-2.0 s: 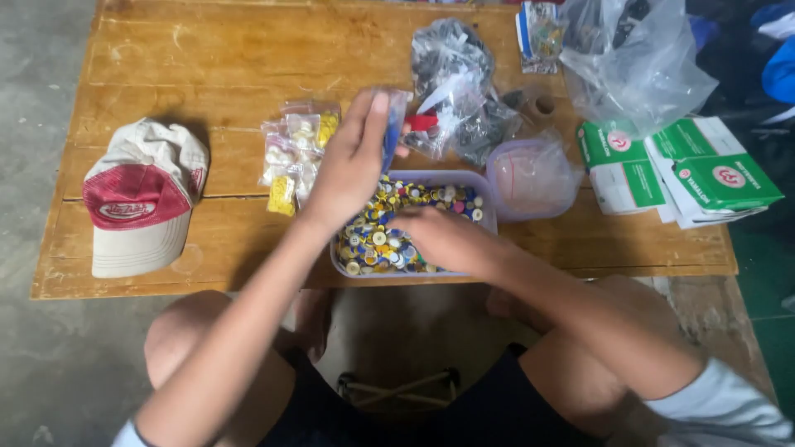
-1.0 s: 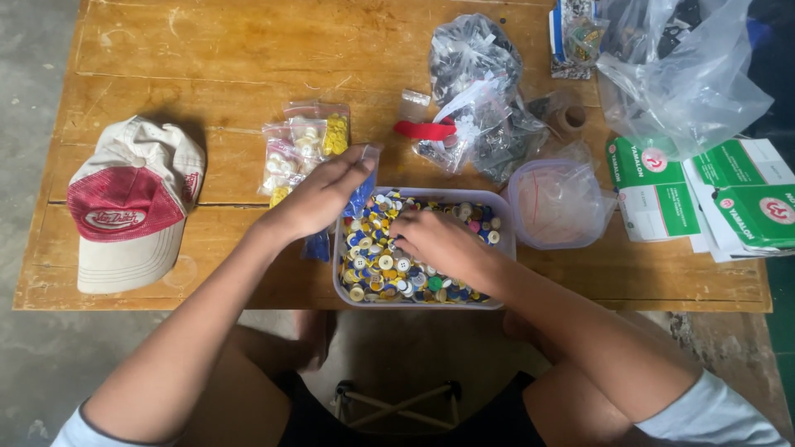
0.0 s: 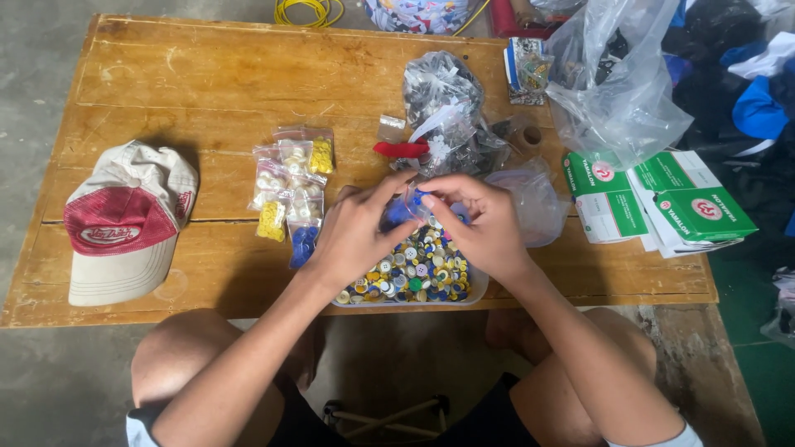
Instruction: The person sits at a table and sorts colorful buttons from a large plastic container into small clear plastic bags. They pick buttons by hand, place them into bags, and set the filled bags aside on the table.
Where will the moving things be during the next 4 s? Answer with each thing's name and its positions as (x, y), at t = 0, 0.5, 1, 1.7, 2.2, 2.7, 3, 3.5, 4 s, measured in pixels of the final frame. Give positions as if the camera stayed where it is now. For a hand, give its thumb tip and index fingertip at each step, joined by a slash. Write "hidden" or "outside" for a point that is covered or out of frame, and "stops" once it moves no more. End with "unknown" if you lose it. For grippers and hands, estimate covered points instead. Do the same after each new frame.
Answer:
small clear bag of blue buttons: (405, 209) (389, 201) (259, 198) (347, 162) (313, 178) (234, 156) (297, 176) (373, 212) (366, 212)
left hand: (415, 226)/(416, 174) (399, 186)/(392, 158) (217, 168)/(265, 164) (343, 141)/(353, 136) (308, 143)/(316, 147) (190, 123)/(220, 130) (276, 154)/(298, 141) (365, 193)/(381, 191) (354, 188)/(376, 194)
right hand: (425, 199)/(418, 182) (439, 190)/(426, 172) (434, 244)/(439, 222) (407, 210)/(383, 205) (431, 232)/(427, 225) (429, 229)/(433, 228) (437, 226)/(436, 227) stops

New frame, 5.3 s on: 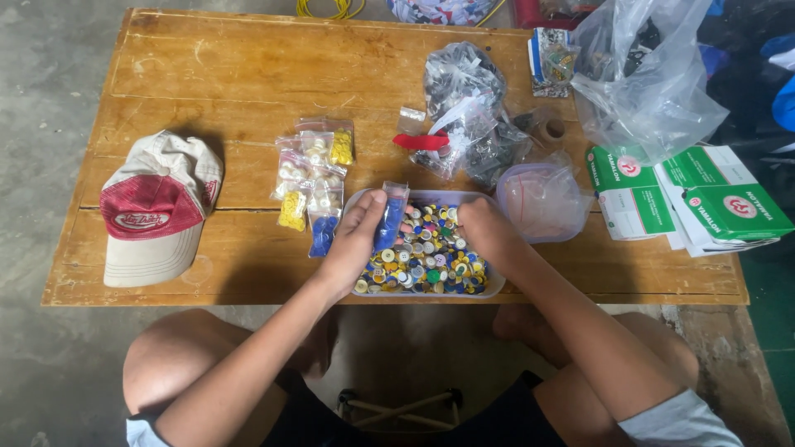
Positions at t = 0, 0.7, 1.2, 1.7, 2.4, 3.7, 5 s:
small clear bag of blue buttons: (391, 217) (412, 214) (402, 214) (396, 209) (410, 220) (389, 205) (409, 205)
left hand: (381, 191)/(404, 199) (422, 209)/(428, 193) (417, 217)/(401, 203) (423, 210)/(403, 199) (431, 229)/(420, 210) (404, 189)/(406, 198) (425, 208)/(417, 195)
right hand: (462, 232)/(466, 232) (436, 195)/(435, 198) (461, 237)/(469, 221) (449, 216)/(442, 211) (443, 220)/(438, 193) (465, 219)/(466, 225) (419, 210)/(420, 183)

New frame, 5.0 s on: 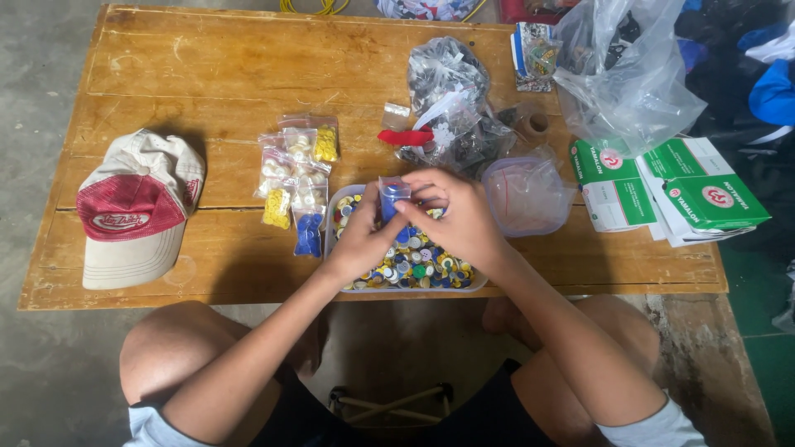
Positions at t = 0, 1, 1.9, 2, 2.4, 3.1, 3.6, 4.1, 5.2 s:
small clear bag of blue buttons: (394, 202) (353, 153) (336, 160) stops
small clear zip bag: hidden hidden hidden hidden hidden hidden hidden (418, 163) (393, 176)
left hand: (409, 205)/(401, 192) (404, 254)/(391, 241) (405, 252)/(396, 239) (394, 245)/(385, 238) (398, 268)/(391, 237) (409, 233)/(400, 228) (424, 236)/(413, 229) (436, 166)/(421, 143) (351, 160)/(369, 175)
right hand: (402, 207)/(402, 180) (361, 138)/(358, 122) (374, 163)/(381, 172) (418, 215)/(423, 228) (446, 219)/(461, 225) (475, 194)/(490, 194) (503, 192)/(504, 182) (432, 167)/(425, 144) (421, 155)/(420, 146)

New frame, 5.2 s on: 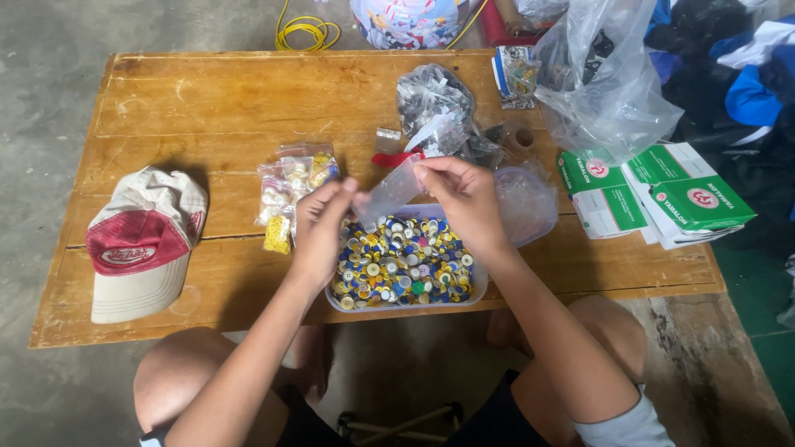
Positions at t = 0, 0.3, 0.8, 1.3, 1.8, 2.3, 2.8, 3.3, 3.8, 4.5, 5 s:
small clear zip bag: (390, 192) (377, 226) (399, 228) (414, 229) (390, 230) (376, 223) (349, 241) (364, 216) (395, 203) (363, 253) (368, 210)
left hand: (349, 180)/(367, 193) (378, 198)/(395, 184) (391, 206)/(391, 192) (394, 205)/(395, 190) (373, 181)/(404, 197) (381, 220)/(388, 245) (348, 226)/(361, 249) (389, 218)/(381, 205) (415, 213)/(403, 194) (381, 257)/(371, 253) (388, 222)/(379, 204)
right hand: (415, 172)/(413, 164) (397, 196)/(392, 186) (395, 199)/(392, 188) (402, 202)/(394, 192) (413, 209)/(402, 204) (393, 227)/(381, 222) (392, 263)/(388, 260) (403, 249)/(397, 237) (398, 251)/(395, 250) (394, 294)/(387, 286) (398, 273)/(395, 275)

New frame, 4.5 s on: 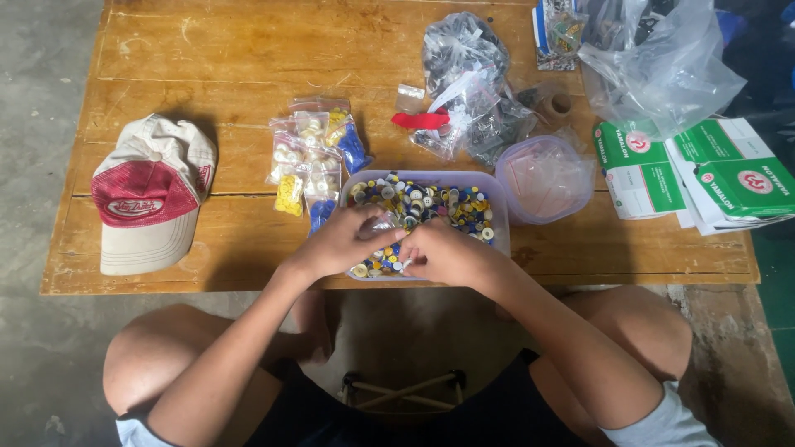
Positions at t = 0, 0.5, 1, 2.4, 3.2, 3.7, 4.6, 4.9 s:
small clear zip bag: (379, 225) (388, 179) (430, 185) (376, 185) (408, 204) (419, 196) (373, 194) (381, 182)
left hand: (399, 230)/(386, 225) (409, 194)/(400, 173) (452, 200)/(448, 172) (369, 163)/(390, 184) (406, 218)/(415, 206) (418, 209)/(425, 201) (384, 204)/(392, 195) (397, 198)/(403, 187)
right hand: (409, 269)/(402, 260) (414, 248)/(411, 250) (447, 181)/(451, 178) (440, 223)/(440, 225) (450, 252)/(449, 249) (448, 229)/(446, 221) (432, 205)/(430, 201) (433, 192)/(421, 192)

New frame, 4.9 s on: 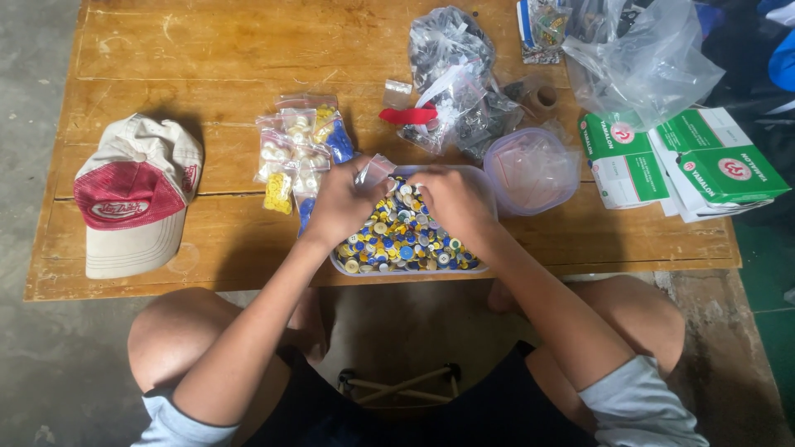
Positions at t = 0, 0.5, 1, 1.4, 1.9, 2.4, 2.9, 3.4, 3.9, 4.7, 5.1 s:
small clear zip bag: (371, 174) (366, 173) (374, 170) (388, 164) (363, 165) (383, 160) (374, 159) (381, 154) (385, 178) (370, 183) (367, 185)
white button: hidden hidden (409, 190) (412, 182) (414, 165) (413, 170) (410, 163) (415, 156) (426, 144) hidden hidden
left hand: (387, 189)/(393, 178) (376, 189)/(386, 174) (387, 183)/(393, 169) (404, 178)/(409, 165) (386, 176)/(385, 165) (414, 171)/(412, 156) (398, 167)/(401, 152) (413, 163)/(411, 150) (376, 134)/(413, 169) (368, 135)/(392, 173) (388, 161)/(378, 161)
right hand: (423, 184)/(411, 184) (415, 201)/(409, 197) (417, 186)/(411, 176) (421, 179)/(418, 165) (415, 172)/(414, 152) (420, 163)/(408, 160) (418, 166)/(418, 157) (421, 157)/(421, 145) (430, 146)/(431, 130) (439, 211)/(432, 202) (441, 197)/(434, 198)

